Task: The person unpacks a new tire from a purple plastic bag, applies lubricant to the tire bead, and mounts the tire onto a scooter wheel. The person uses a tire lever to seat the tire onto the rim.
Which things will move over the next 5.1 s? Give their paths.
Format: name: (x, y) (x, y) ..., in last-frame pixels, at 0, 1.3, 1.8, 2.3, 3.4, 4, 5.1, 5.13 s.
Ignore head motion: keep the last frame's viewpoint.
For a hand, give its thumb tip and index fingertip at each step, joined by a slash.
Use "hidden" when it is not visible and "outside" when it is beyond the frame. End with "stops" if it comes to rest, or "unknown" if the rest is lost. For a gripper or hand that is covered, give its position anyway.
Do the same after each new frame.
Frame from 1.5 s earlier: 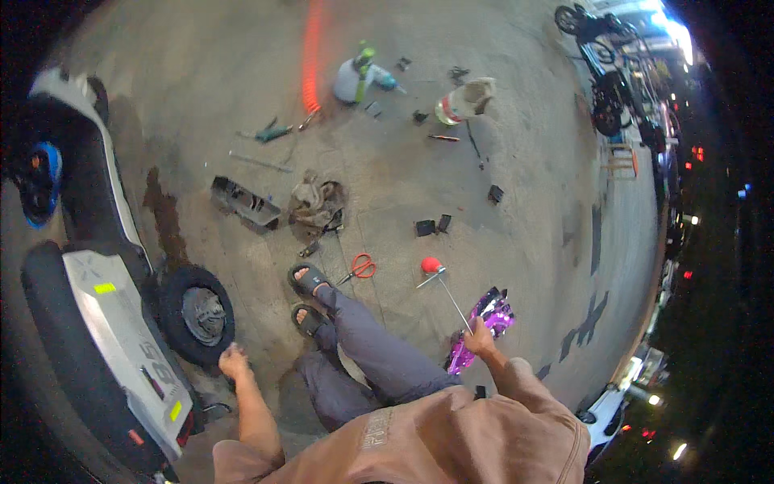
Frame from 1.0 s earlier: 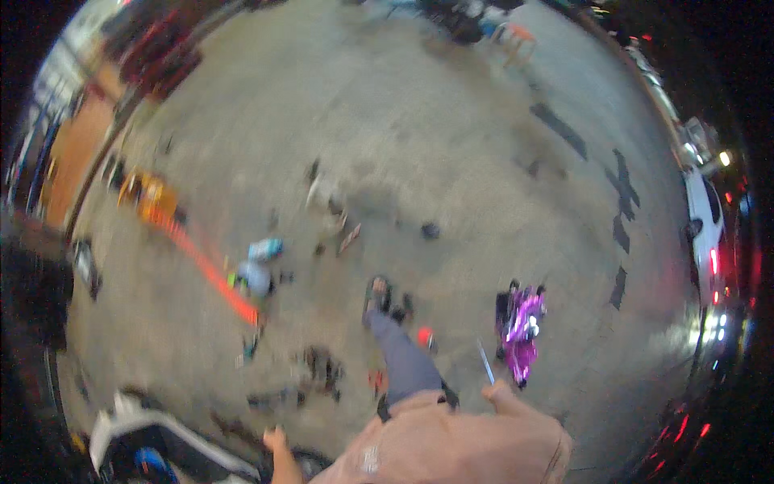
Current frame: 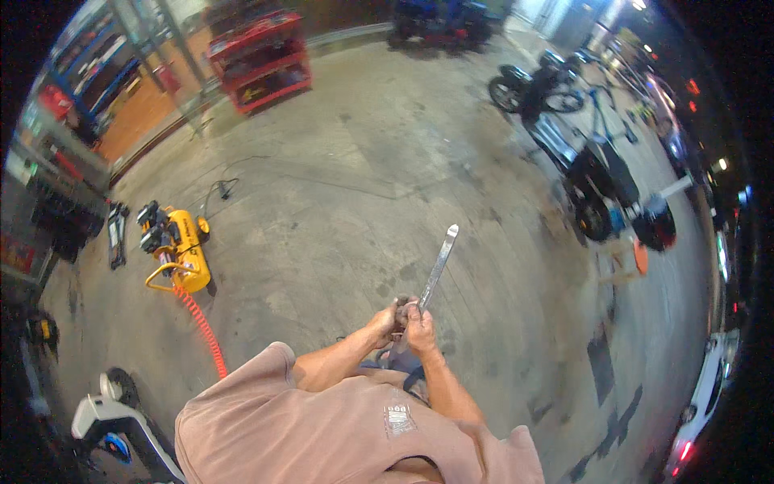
shiny silver tire lever: (435, 273) (261, 136) (289, 110) (287, 114) (293, 149) (352, 221) (508, 426) (503, 444)
dark steel tire lever: hidden hidden hidden hidden (258, 87) (251, 207) (340, 479) (338, 483)
left hand: (398, 301)/(411, 315) (254, 136)/(266, 134) (281, 114)/(294, 111) (280, 119)/(292, 115) (281, 153)/(285, 150) (352, 232)/(337, 226) (506, 433)/(496, 425) (500, 449)/(491, 440)
right hand: (410, 307)/(403, 316) (281, 61)/(285, 62) (284, 72)/(286, 69) (287, 71)/(288, 70) (275, 83)/(278, 82) (262, 179)/(261, 179) (337, 451)/(334, 447) (339, 457)/(336, 453)

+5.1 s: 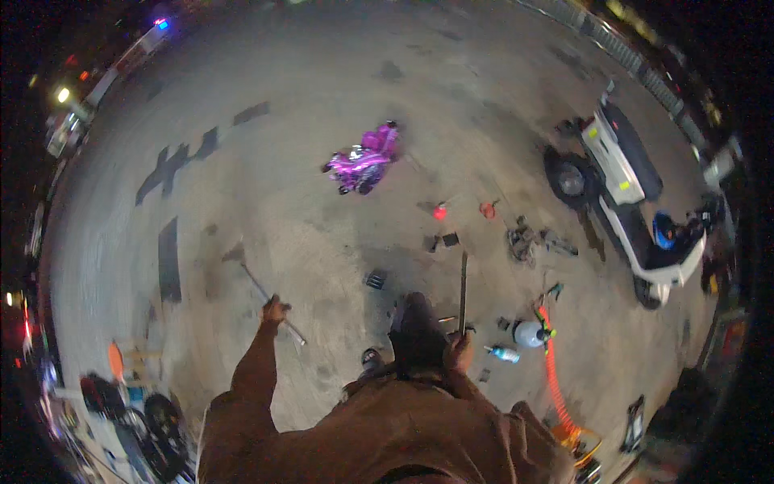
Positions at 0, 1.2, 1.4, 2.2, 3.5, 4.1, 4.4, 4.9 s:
shiny silver tire lever: (273, 304) (481, 69) (509, 75) (559, 184) hidden (561, 186) (557, 187) (552, 190)
dark steel tire lever: (463, 296) (505, 206) (504, 199) (548, 230) stops
left hand: (277, 300)/(287, 309) (473, 78)/(473, 87) (502, 84)/(499, 92) (541, 190)/(536, 194) (569, 165)/(575, 154) (566, 165)/(574, 153) (565, 164)/(574, 152) (568, 168)/(577, 159)
right hand: (456, 341)/(457, 340) (487, 200)/(479, 205) (488, 194)/(480, 199) (534, 216)/(538, 219) (564, 196)/(563, 197) (552, 201)/(552, 206) (544, 202)/(542, 208) (537, 204)/(536, 208)

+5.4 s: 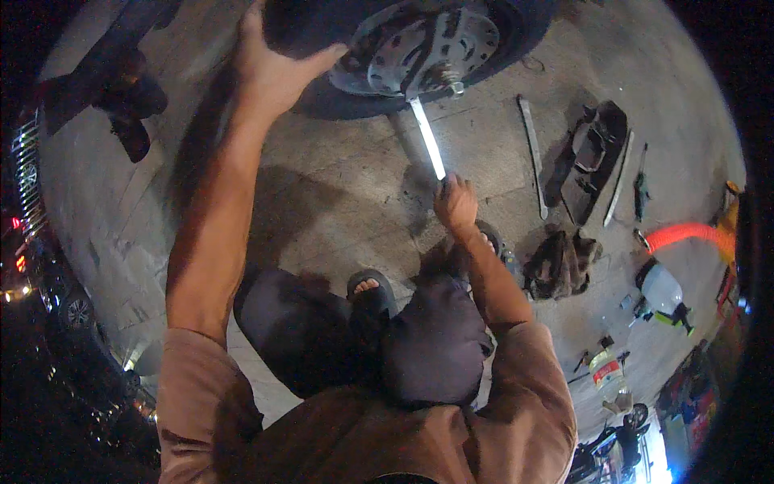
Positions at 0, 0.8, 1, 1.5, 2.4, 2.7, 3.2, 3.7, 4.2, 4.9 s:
dark steel tire lever: (533, 156) (533, 156) (533, 156) (533, 156) (367, 105) (355, 93) (403, 117) (397, 127) (468, 35) (421, 89)
scooter wheel with black tire: (411, 45) (401, 41) (394, 44) (376, 46) (398, 31) (399, 30) (413, 33) (426, 29) (429, 30) (414, 33)
left hand: (334, 48)/outside (335, 55)/(267, 4) (311, 67)/(247, 24) (275, 87)/(233, 39) (306, 75)/(270, 11) (305, 75)/(265, 14) (324, 75)/(276, 16) (349, 62)/(285, 14) (351, 75)/(284, 27) (332, 81)/(267, 30)
right hand: (438, 182)/(448, 176) (433, 180)/(435, 154) (430, 191)/(431, 165) (526, 210)/(543, 200) (396, 159)/(398, 165) (370, 134)/(369, 144) (439, 178)/(441, 172) (471, 236)/(469, 224) (576, 62)/(573, 50) (414, 172)/(413, 174)

